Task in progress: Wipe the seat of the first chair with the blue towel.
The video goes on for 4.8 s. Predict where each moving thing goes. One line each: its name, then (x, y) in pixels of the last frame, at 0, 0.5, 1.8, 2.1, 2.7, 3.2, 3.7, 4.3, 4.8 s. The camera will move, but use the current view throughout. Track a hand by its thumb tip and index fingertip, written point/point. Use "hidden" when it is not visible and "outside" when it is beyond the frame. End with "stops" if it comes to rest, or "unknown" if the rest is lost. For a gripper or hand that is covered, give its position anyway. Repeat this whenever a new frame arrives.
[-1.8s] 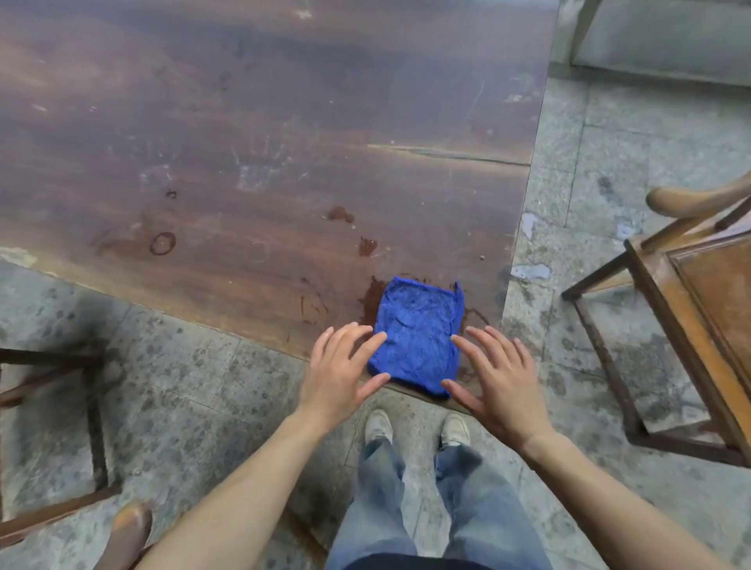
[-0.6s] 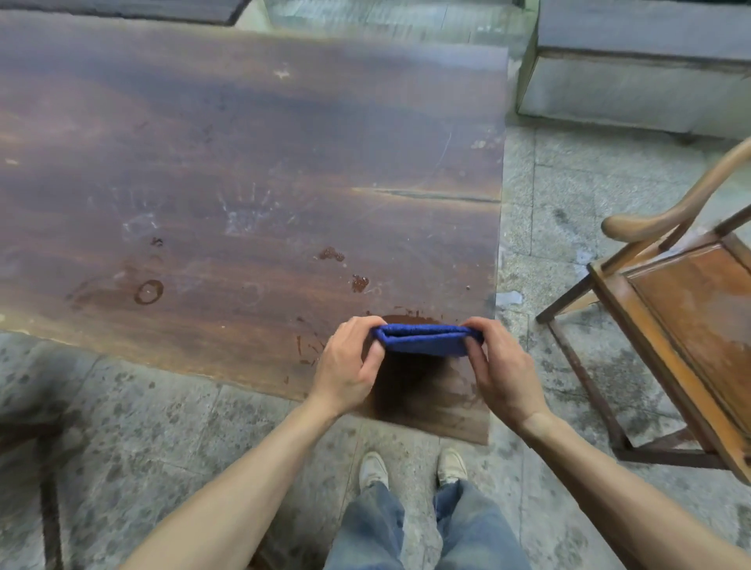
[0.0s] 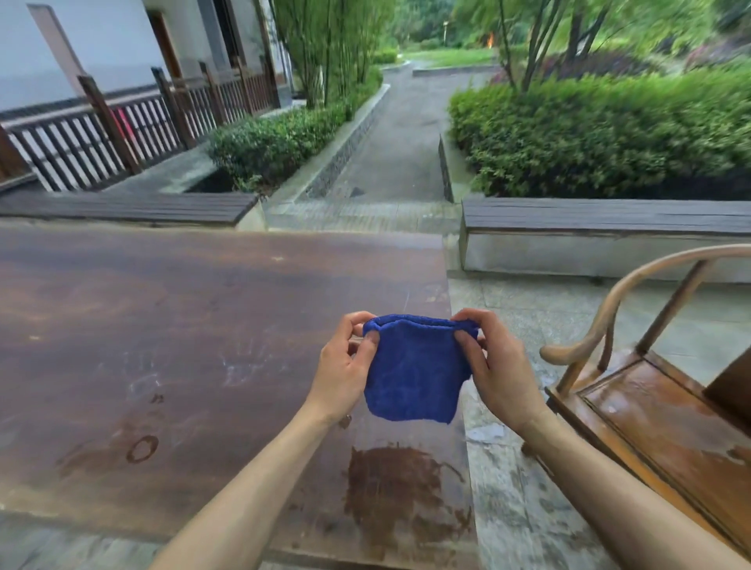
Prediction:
blue towel: (417, 367) (536, 402) outside outside outside (720, 413) (656, 451) (651, 461) (666, 394)
left hand: (375, 331)/(381, 326) (506, 347)/(511, 340) outside outside outside (702, 376)/(710, 376) (648, 416)/(651, 416) (659, 472)/(668, 454) (680, 403)/(679, 386)
right hand: (462, 334)/(457, 321) (615, 380)/(621, 367) outside outside outside outside (695, 447)/(696, 442) (727, 469)/outside (732, 469)/outside

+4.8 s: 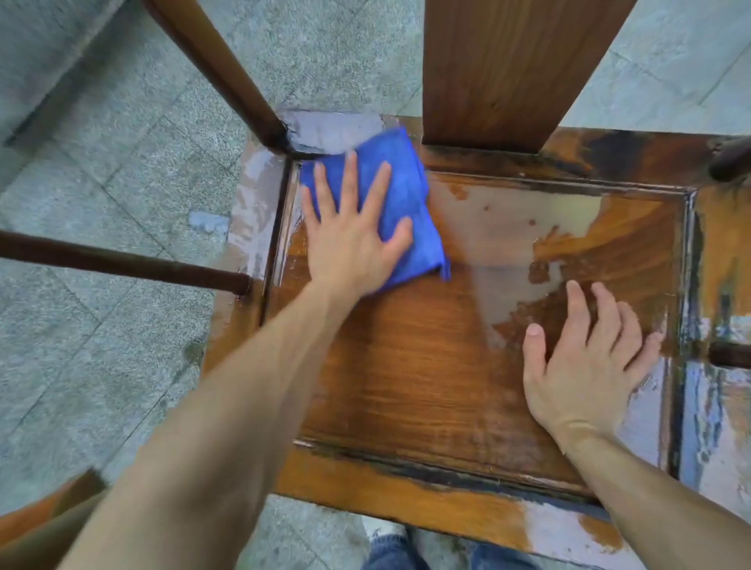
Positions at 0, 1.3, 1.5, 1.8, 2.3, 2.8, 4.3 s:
blue towel: (373, 212) (369, 359) (479, 250) (620, 161) (612, 189) (405, 336) (667, 261)
left hand: (401, 227)/(379, 176) (417, 415)/(390, 327) (542, 301)/(497, 220) (638, 192)/(613, 150) (566, 245)/(582, 207) (445, 390)/(413, 308) (623, 275)/(647, 253)
right hand: (545, 326)/(587, 290) (542, 329)/(582, 290) (561, 328)/(607, 291) (562, 324)/(616, 286) (567, 320)/(627, 283) (565, 352)/(590, 308) (557, 347)/(587, 312)

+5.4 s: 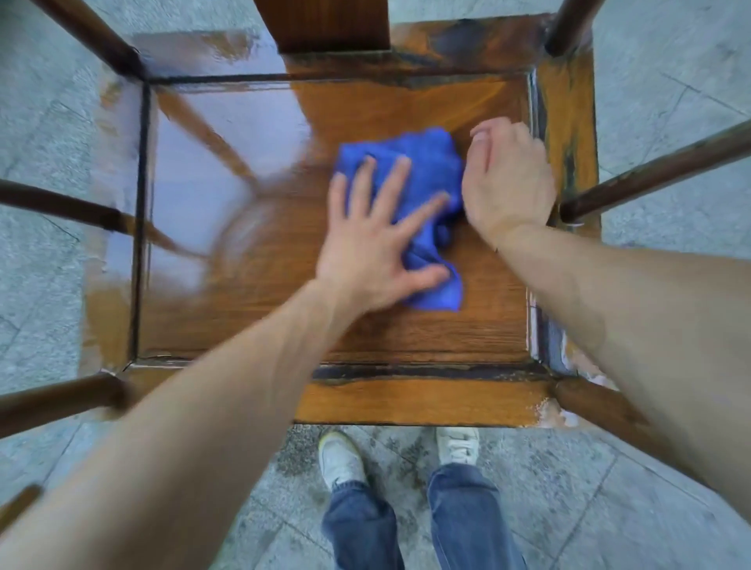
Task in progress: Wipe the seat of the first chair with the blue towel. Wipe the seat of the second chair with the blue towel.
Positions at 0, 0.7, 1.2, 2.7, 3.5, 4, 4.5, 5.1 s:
blue towel: (407, 209) (136, 311) (529, 291) (273, 496) hidden hidden hidden hidden
left hand: (438, 275)/(435, 203) (209, 340)/(164, 294) (534, 326)/(532, 278) (203, 511)/(176, 524) unknown
right hand: (485, 135)/(479, 134) (437, 166)/(450, 146) (442, 161)/(447, 133) (401, 434)/(360, 440) unknown

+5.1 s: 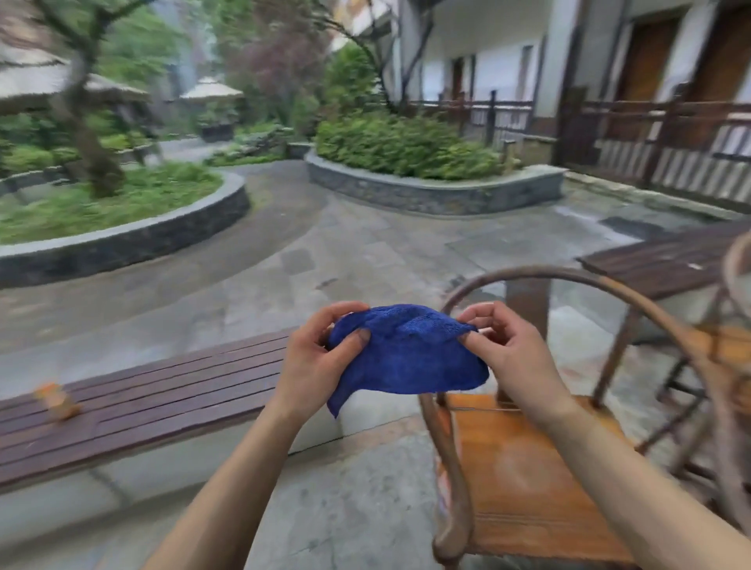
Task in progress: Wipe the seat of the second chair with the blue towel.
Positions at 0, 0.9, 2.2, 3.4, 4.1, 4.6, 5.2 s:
blue towel: (406, 351) (531, 312) (577, 405) (523, 527) (478, 403) (490, 428) (535, 520)
left hand: (373, 331)/(375, 311) (503, 288)/(511, 270) (550, 391)/(554, 379) (549, 539)/(542, 510) (492, 404)/(488, 396) (503, 434)/(497, 423) (563, 537)/(561, 516)
right hand: (469, 336)/(465, 322) (588, 313)/(585, 303) (605, 402)/(607, 394) (561, 446)/(562, 435) (560, 443)/(560, 431) (559, 444)/(558, 433) (605, 473)/(602, 460)

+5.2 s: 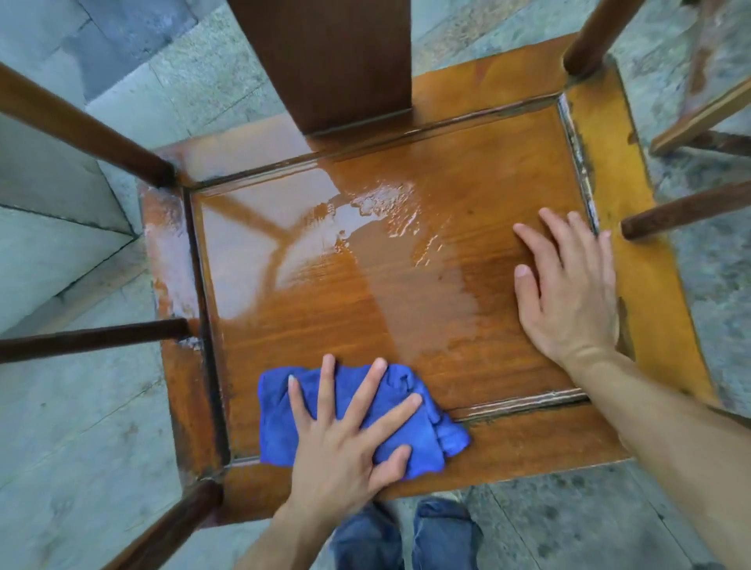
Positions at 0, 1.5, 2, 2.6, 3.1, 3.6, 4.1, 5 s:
blue towel: (354, 418) (279, 364) (460, 139) (620, 135) (240, 257) (332, 436) (589, 347) (411, 454)
left hand: (409, 435)/(414, 384) (335, 385)/(316, 327) (501, 158)/(510, 114) (633, 170)/(657, 138) (277, 263)/(259, 222) (380, 469)/(391, 417) (621, 403)/(624, 359) (367, 434)/(372, 387)
right hand: (528, 267)/(527, 228) (504, 275)/(519, 225) (501, 279)/(529, 218) (512, 274)/(542, 227) (506, 270)/(533, 223) (522, 252)/(527, 220) (584, 237)/(575, 217) (450, 449)/(457, 420)

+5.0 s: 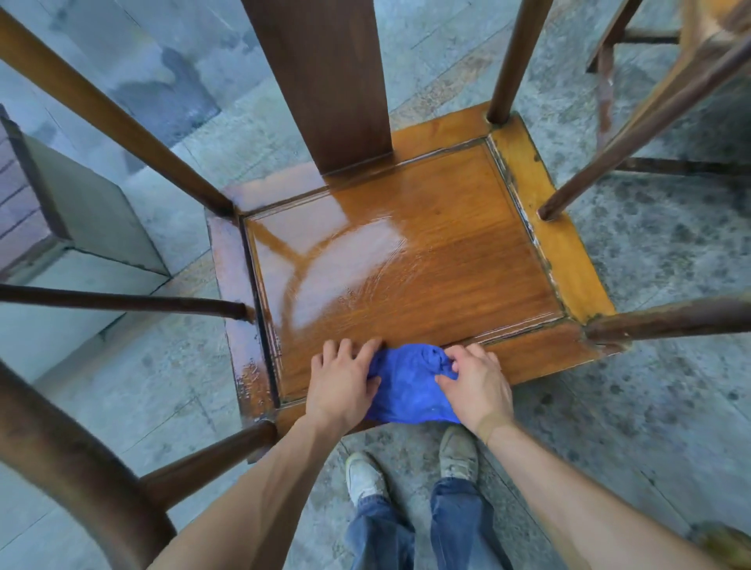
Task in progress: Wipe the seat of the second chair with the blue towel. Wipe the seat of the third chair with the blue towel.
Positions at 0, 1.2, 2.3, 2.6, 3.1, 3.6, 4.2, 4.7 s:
blue towel: (412, 383) hidden hidden hidden hidden hidden hidden outside

